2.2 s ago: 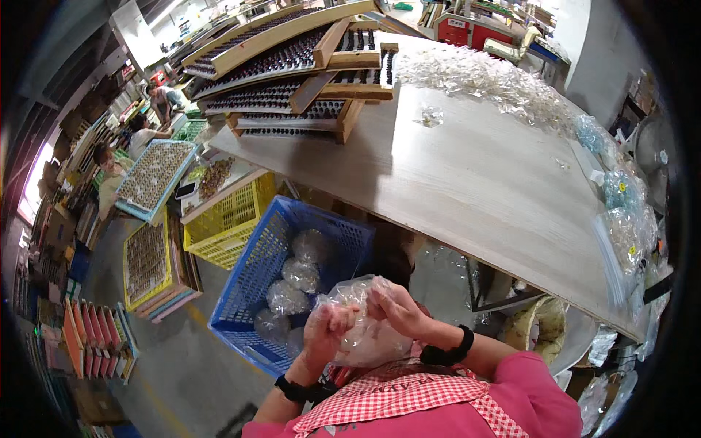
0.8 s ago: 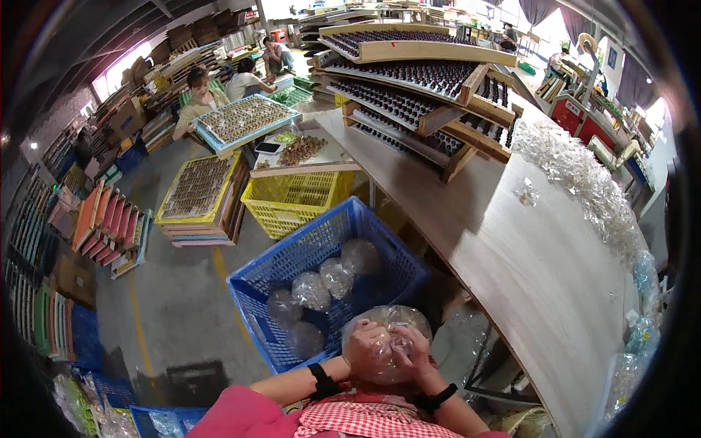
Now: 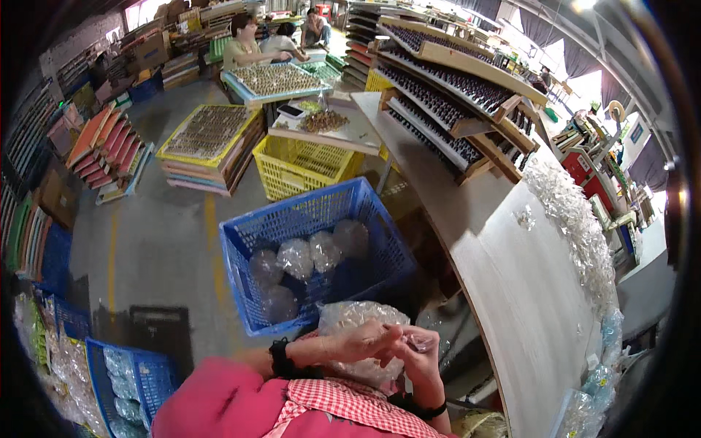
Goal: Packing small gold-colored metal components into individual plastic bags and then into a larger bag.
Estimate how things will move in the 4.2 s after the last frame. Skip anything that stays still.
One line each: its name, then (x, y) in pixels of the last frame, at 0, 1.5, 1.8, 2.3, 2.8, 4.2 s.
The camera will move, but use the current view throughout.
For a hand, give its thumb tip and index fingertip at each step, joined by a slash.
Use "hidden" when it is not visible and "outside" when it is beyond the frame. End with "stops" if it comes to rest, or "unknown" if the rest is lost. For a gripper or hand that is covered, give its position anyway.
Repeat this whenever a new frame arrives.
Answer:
filled clear plastic bag: (364, 342) (360, 326) (363, 323) (366, 332) (370, 321) (368, 325)
left hand: (400, 326)/(386, 362) (393, 312)/(397, 324) (380, 337)/(379, 336) (374, 335)/(377, 335) (344, 322)/(329, 319) (375, 330)/(376, 334)
right hand: (400, 341)/(396, 332) (404, 327)/(405, 322) (396, 339)/(396, 331) (388, 321)/(382, 302) (402, 318)/(404, 315) (391, 331)/(389, 326)

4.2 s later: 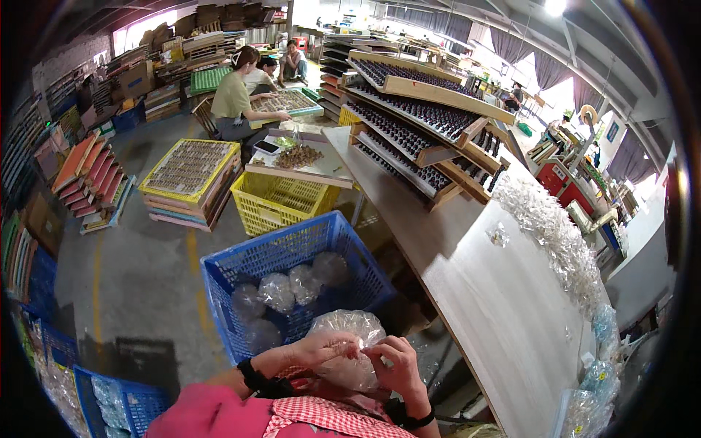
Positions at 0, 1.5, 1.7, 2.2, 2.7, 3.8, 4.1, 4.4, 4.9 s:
filled clear plastic bag: (347, 349) (345, 353) (345, 353) (347, 351) (315, 316) (311, 324) (311, 324) (311, 324) (317, 332)
left hand: (354, 354)/(356, 358) (349, 349)/(349, 348) (352, 348)/(351, 348) (338, 365)/(343, 360) (299, 297)/(297, 281) (288, 315)/(292, 312) (307, 310)/(311, 307) (308, 321)/(309, 319) (338, 331)/(334, 327)
right hand: (370, 354)/(367, 349) (356, 342)/(355, 334) (359, 330)/(366, 334) (368, 326)/(373, 332) (404, 342)/(402, 336) (379, 363)/(376, 356) (411, 350)/(410, 343) (445, 324)/(454, 294) (461, 330)/(473, 305)

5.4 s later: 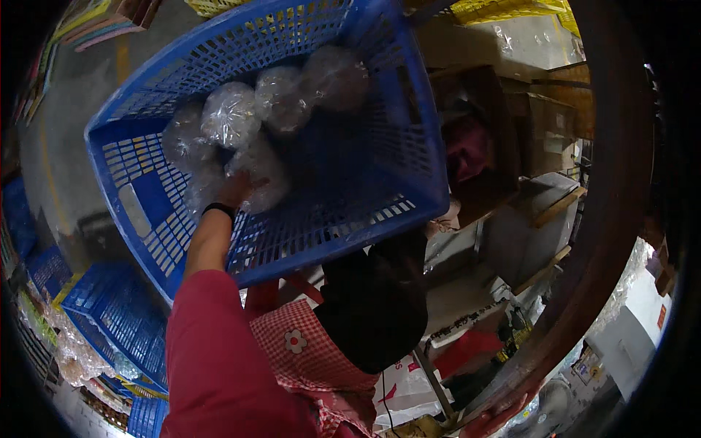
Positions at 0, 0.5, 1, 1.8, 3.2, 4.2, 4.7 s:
filled clear plastic bag: (257, 175) (269, 174) (275, 189) stops
empty clear plastic bag: hidden hidden hidden hidden (481, 410) outside outside
left hand: (257, 193)/(254, 172) (272, 182)/(278, 170) (388, 260)/(383, 251) (478, 424)/(490, 420) (472, 408)/(493, 398) (470, 411)/(490, 401) (468, 432)/(493, 420)
right hand: (482, 411)/(526, 389) (493, 406)/(527, 383) (487, 376)/(521, 361) outside (481, 413)/(482, 412) outside outside

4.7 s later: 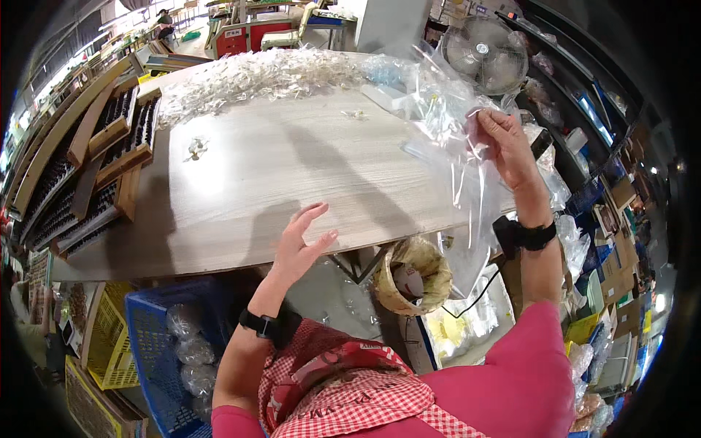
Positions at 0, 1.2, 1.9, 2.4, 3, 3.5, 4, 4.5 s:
empty clear plastic bag: (458, 159) (296, 270) (280, 283) (310, 325) (290, 316) (279, 297) (311, 293) (341, 287)
left hand: (332, 236)/(324, 206) (207, 265)/(222, 262) (192, 296)/(204, 307) (315, 309)/(294, 253) (345, 329)/(333, 329) (325, 320)/(315, 319) (359, 330)/(351, 326) (378, 328)/(371, 322)
right hand: (482, 112)/(467, 116) (370, 222)/(361, 220) (365, 223)/(379, 237) (316, 263)/(315, 272) (305, 251)/(304, 253) (315, 292)/(299, 284) (350, 343)/(338, 341) (368, 338)/(359, 334)

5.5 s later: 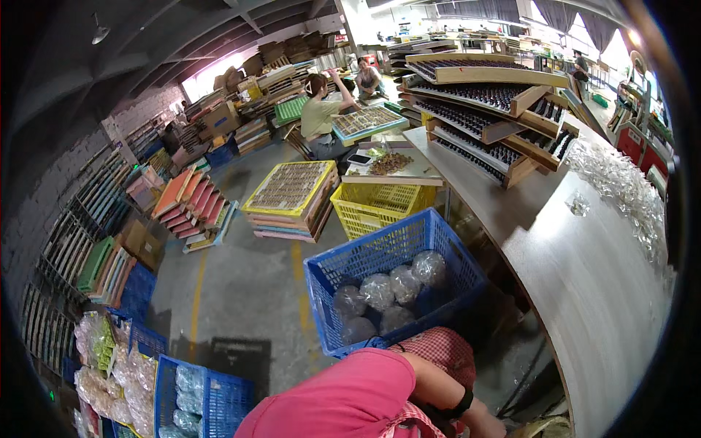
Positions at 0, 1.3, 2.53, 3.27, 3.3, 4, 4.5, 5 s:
empty clear plastic bag: (515, 403) (518, 396) outside (502, 430) (502, 430) (502, 430) (502, 430) hidden
left hand: outside (498, 430)/(498, 422) (526, 421)/(528, 419) (543, 333)/(545, 340) (537, 313)/(541, 318) (483, 182)/(489, 182) (560, 63)/(566, 64) (642, 182)/(643, 177)

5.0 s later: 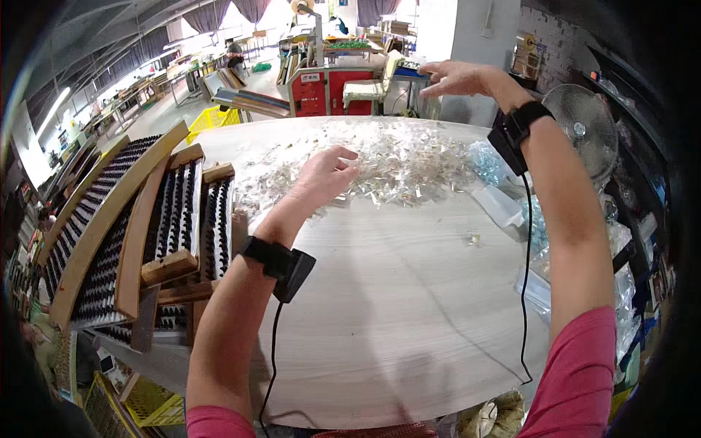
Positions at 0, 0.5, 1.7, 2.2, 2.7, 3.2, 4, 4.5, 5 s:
pile of small packets of gold components: (361, 164) (361, 164) (366, 174) (366, 185) (370, 209) (366, 219) (344, 212) (325, 176) (325, 176)
left hand: (350, 175)/(347, 161) (312, 52)/(309, 54) (314, 158)/(309, 159) (343, 205)/(341, 201) (288, 208)/(281, 204) (291, 208)/(284, 201) (306, 211)/(294, 201) (307, 210)/(294, 210) (308, 215)/(293, 215)
right hand: (418, 103)/(415, 72) outside (411, 148)/(405, 149) (425, 198)/(415, 203) (426, 181)/(424, 175) (483, 169)/(489, 167) (371, 126)/(378, 124) (384, 158)/(375, 165) (399, 151)/(399, 144)

